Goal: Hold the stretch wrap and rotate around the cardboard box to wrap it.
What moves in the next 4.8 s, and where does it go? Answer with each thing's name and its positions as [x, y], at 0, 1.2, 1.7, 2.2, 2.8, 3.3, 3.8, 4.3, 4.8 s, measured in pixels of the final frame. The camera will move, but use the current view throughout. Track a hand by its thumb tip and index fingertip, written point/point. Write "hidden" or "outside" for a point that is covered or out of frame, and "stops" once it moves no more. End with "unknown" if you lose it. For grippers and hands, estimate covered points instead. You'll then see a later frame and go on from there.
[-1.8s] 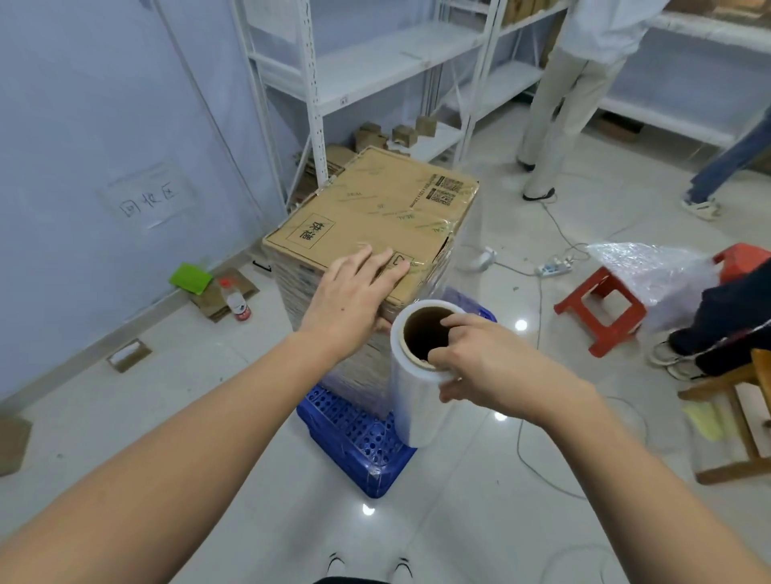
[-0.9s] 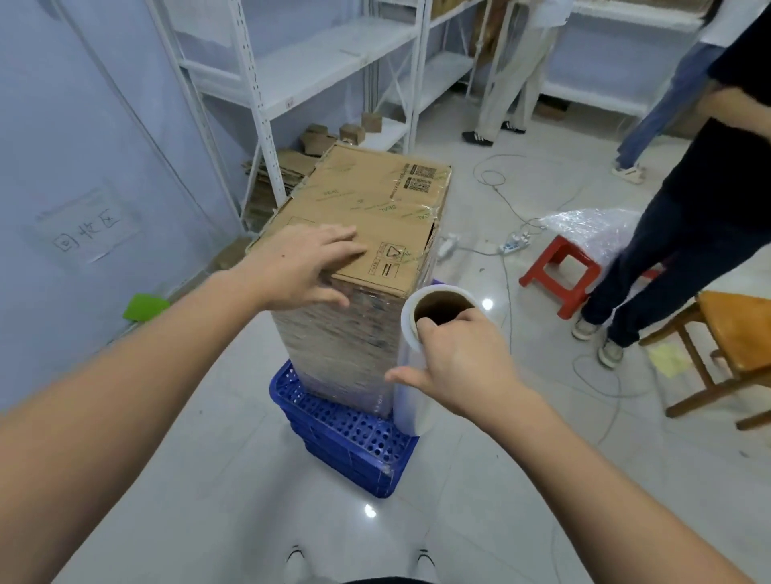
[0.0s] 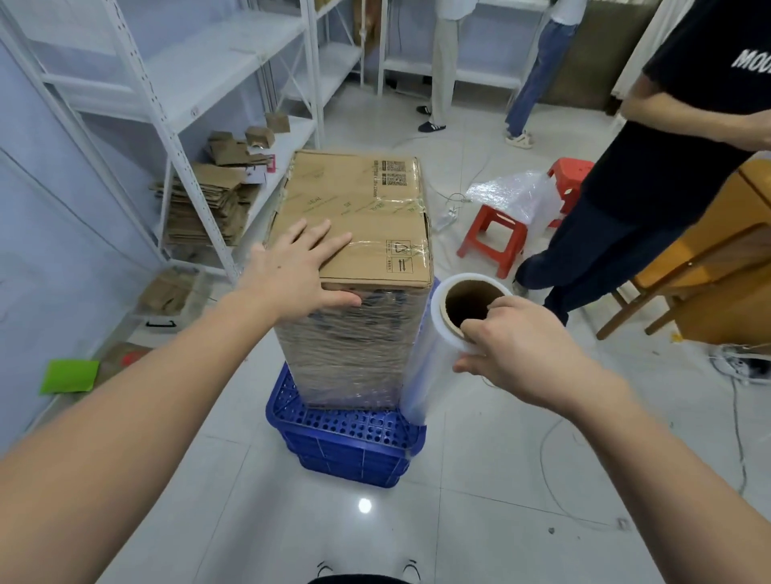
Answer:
roll of clear stretch wrap: [447, 347] [410, 385] [347, 386] [289, 407] [285, 420] [281, 368] [238, 339] [226, 346] [200, 341]
large cardboard box: [353, 275] [341, 279] [323, 267] [328, 271] [321, 278] [307, 251] [307, 242] [305, 248] [296, 246]
left hand: [367, 295]/[350, 226] [344, 300]/[342, 237] [319, 288]/[338, 251] [337, 300]/[348, 260] [307, 329]/[340, 260] [281, 303]/[342, 255] [292, 302]/[346, 257] [301, 303]/[350, 257] [292, 304]/[347, 255]
right hand: [444, 358]/[473, 348] [399, 372]/[411, 371] [337, 379]/[365, 381] [287, 420]/[311, 408] [279, 423]/[293, 409] [267, 361]/[286, 381] [234, 350]/[240, 360] [221, 362]/[224, 351] [186, 341]/[191, 353]

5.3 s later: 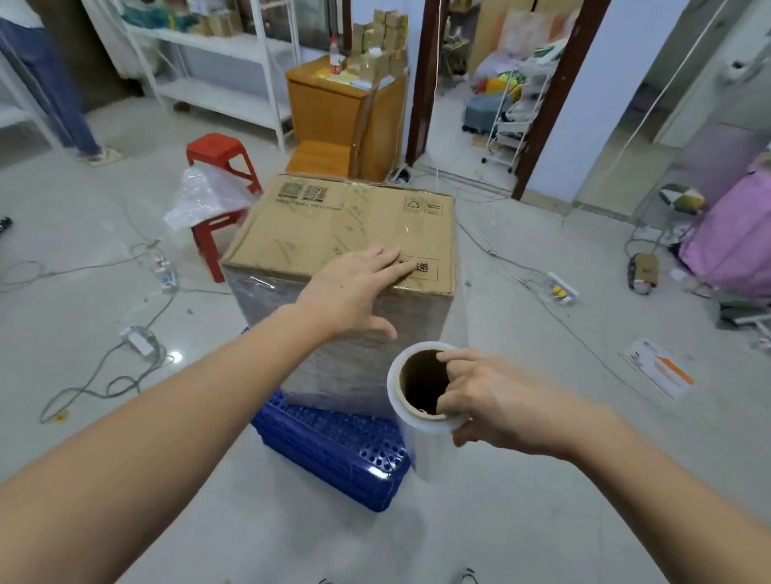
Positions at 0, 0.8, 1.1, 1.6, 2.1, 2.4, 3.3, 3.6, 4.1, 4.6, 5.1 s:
roll of clear stretch wrap: [431, 412] [428, 399] [414, 395] [313, 396] [325, 405] [324, 406] [230, 354] [204, 342] [223, 356] [223, 323] [177, 306]
large cardboard box: [343, 287] [348, 289] [342, 290] [329, 279] [317, 284] [318, 284] [294, 258] [292, 263] [280, 260] [266, 234] [259, 229]
left hand: [399, 335]/[413, 255] [365, 307]/[372, 238] [365, 306]/[372, 238] [364, 302]/[371, 238] [309, 296]/[341, 242] [296, 291]/[321, 238] [271, 285]/[304, 255] [271, 286]/[304, 254] [242, 312]/[298, 251] [215, 285]/[287, 251] [213, 279]/[284, 248]
right hand: [453, 440]/[456, 425] [418, 420]/[445, 387] [371, 371]/[419, 378] [312, 417]/[338, 410] [317, 398]/[352, 398] [310, 389]/[334, 396] [231, 367]/[236, 370] [209, 345]/[210, 345] [209, 355]/[208, 356] [220, 326]/[209, 318] [168, 329]/[161, 322]

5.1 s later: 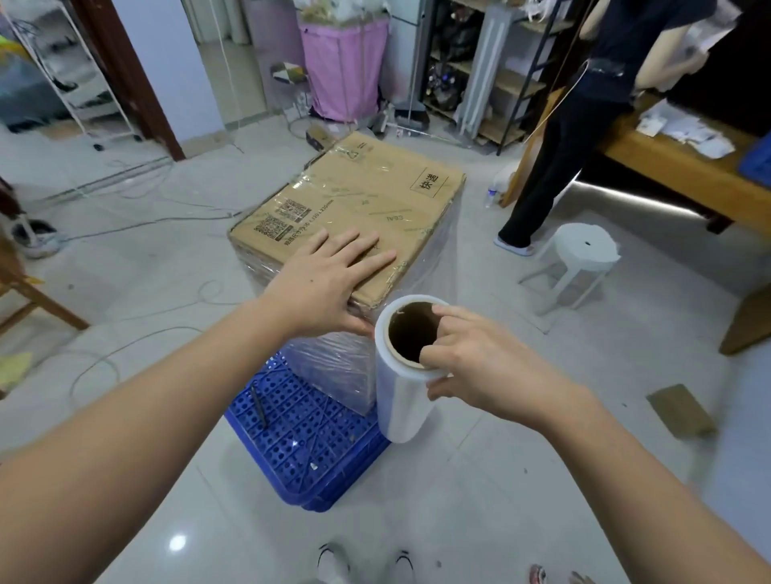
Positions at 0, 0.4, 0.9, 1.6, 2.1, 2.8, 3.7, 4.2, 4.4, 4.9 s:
roll of clear stretch wrap: [408, 370] [413, 377] [416, 367] [315, 399] [313, 409] [256, 372] [188, 371] [210, 336] [191, 318] [164, 316]
large cardboard box: [349, 263] [356, 268] [343, 270] [314, 263] [314, 271] [302, 251] [294, 259] [278, 232] [282, 227] [281, 226]
left hand: [384, 331]/[393, 245] [368, 339]/[395, 248] [323, 315]/[350, 228] [320, 303]/[345, 231] [317, 314]/[344, 233] [279, 273]/[316, 223] [264, 285]/[311, 227] [227, 255]/[301, 226] [243, 269]/[311, 235] [243, 274]/[307, 238]
right hand: [429, 385]/[444, 372] [380, 387]/[418, 360] [385, 351]/[430, 352] [342, 425]/[344, 414] [281, 389]/[320, 392] [242, 396]/[254, 390] [176, 341]/[204, 363] [228, 315]/[219, 325] [200, 307]/[194, 315] [161, 329]/[150, 325]

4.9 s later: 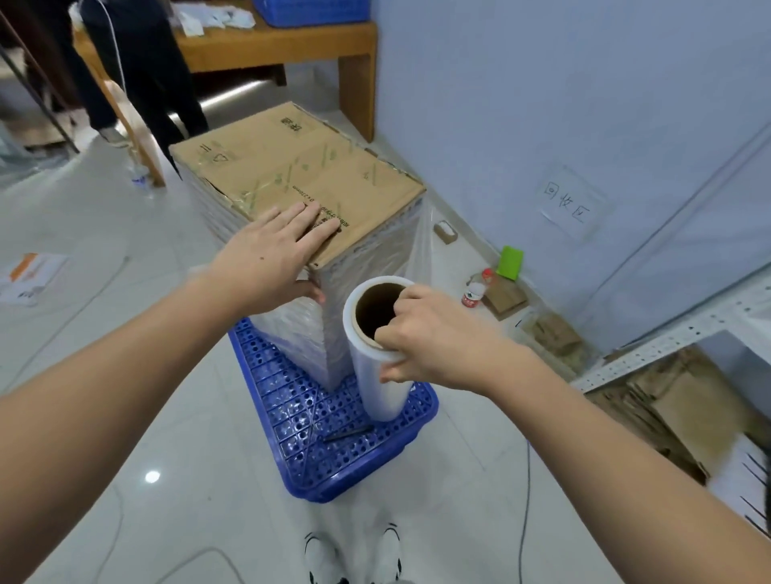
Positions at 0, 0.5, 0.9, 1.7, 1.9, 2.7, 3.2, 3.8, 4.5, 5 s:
roll of clear stretch wrap: [382, 349] [379, 356] [367, 339] [305, 347] [295, 359] [285, 353] [211, 317] [178, 325] [163, 301] [122, 283]
large cardboard box: [304, 235] [303, 240] [279, 229] [261, 229] [260, 231] [252, 233] [252, 214] [238, 223] [220, 216] [220, 206]
left hand: [329, 296]/[334, 214] [321, 310]/[328, 221] [301, 290]/[323, 211] [318, 288]/[336, 210] [313, 290]/[333, 214] [230, 245]/[273, 179] [250, 214]/[293, 163] [231, 234]/[273, 177] [169, 208]/[235, 169] [194, 211]/[236, 175]
right hand: [381, 369]/[405, 345] [332, 366]/[380, 343] [330, 337]/[373, 336] [307, 359]/[344, 351] [302, 384]/[322, 367] [267, 330]/[305, 337] [214, 316]/[231, 321] [171, 336]/[183, 329] [157, 277]/[166, 297] [127, 281]/[121, 287]

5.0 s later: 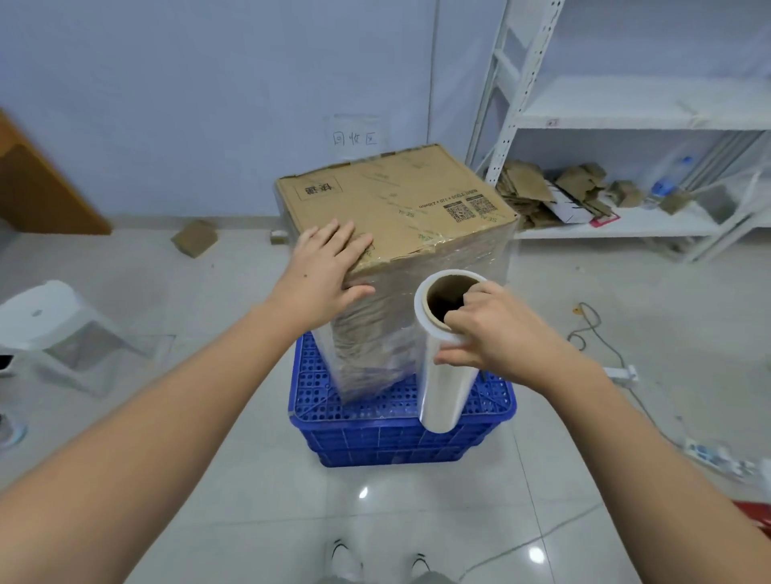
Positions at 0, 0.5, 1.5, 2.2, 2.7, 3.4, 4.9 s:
roll of clear stretch wrap: [449, 353] [460, 356] [430, 368] [387, 363] [375, 382] [357, 366] [244, 325]
large cardboard box: [392, 259] [394, 266] [377, 266] [360, 255] [359, 266] [342, 251] [323, 241]
left hand: [373, 287]/[366, 233] [382, 287]/[370, 232] [358, 319]/[383, 238] [365, 327]/[412, 242] [362, 329]/[404, 242] [327, 280]/[384, 233] [286, 241]/[349, 210]
right hand: [437, 357]/[473, 340] [417, 347]/[463, 330] [407, 355]/[437, 349] [382, 381]/[405, 369] [335, 362]/[390, 363] [342, 323]/[383, 345] [228, 312]/[255, 327]

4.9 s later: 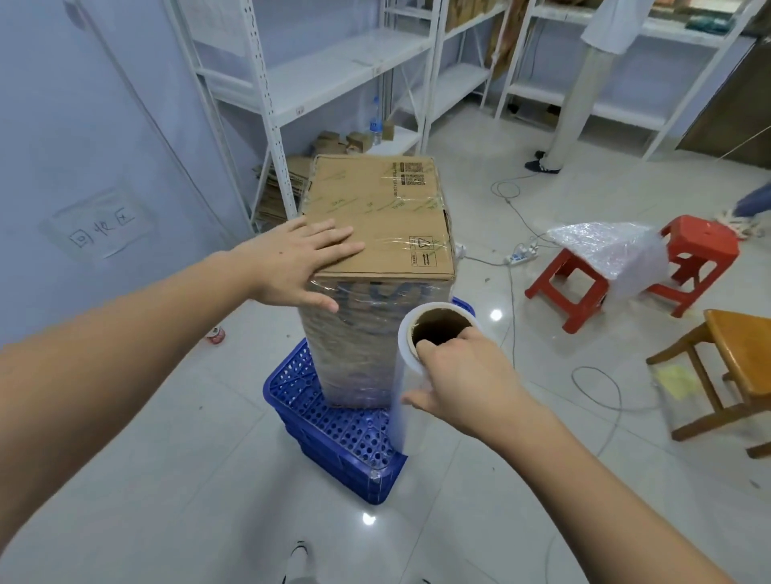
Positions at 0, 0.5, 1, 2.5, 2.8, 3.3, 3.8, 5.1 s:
roll of clear stretch wrap: [423, 376] [360, 373] [326, 379] [272, 367] [236, 356] [230, 360] [234, 367] [204, 277]
large cardboard box: [373, 275] [358, 260] [353, 266] [320, 246] [321, 250] [314, 252] [308, 251] [321, 227]
left hand: [344, 301]/[363, 236] [354, 284]/[367, 234] [354, 286]/[366, 235] [299, 304]/[361, 250] [321, 306]/[374, 254] [312, 312]/[363, 257] [305, 319]/[355, 261] [307, 276]/[351, 240]
right hand: [397, 384]/[431, 368] [345, 398]/[376, 389] [312, 384]/[332, 375] [262, 363]/[281, 380] [223, 359]/[255, 358] [218, 348]/[238, 368] [237, 350]/[243, 363] [203, 286]/[198, 285]

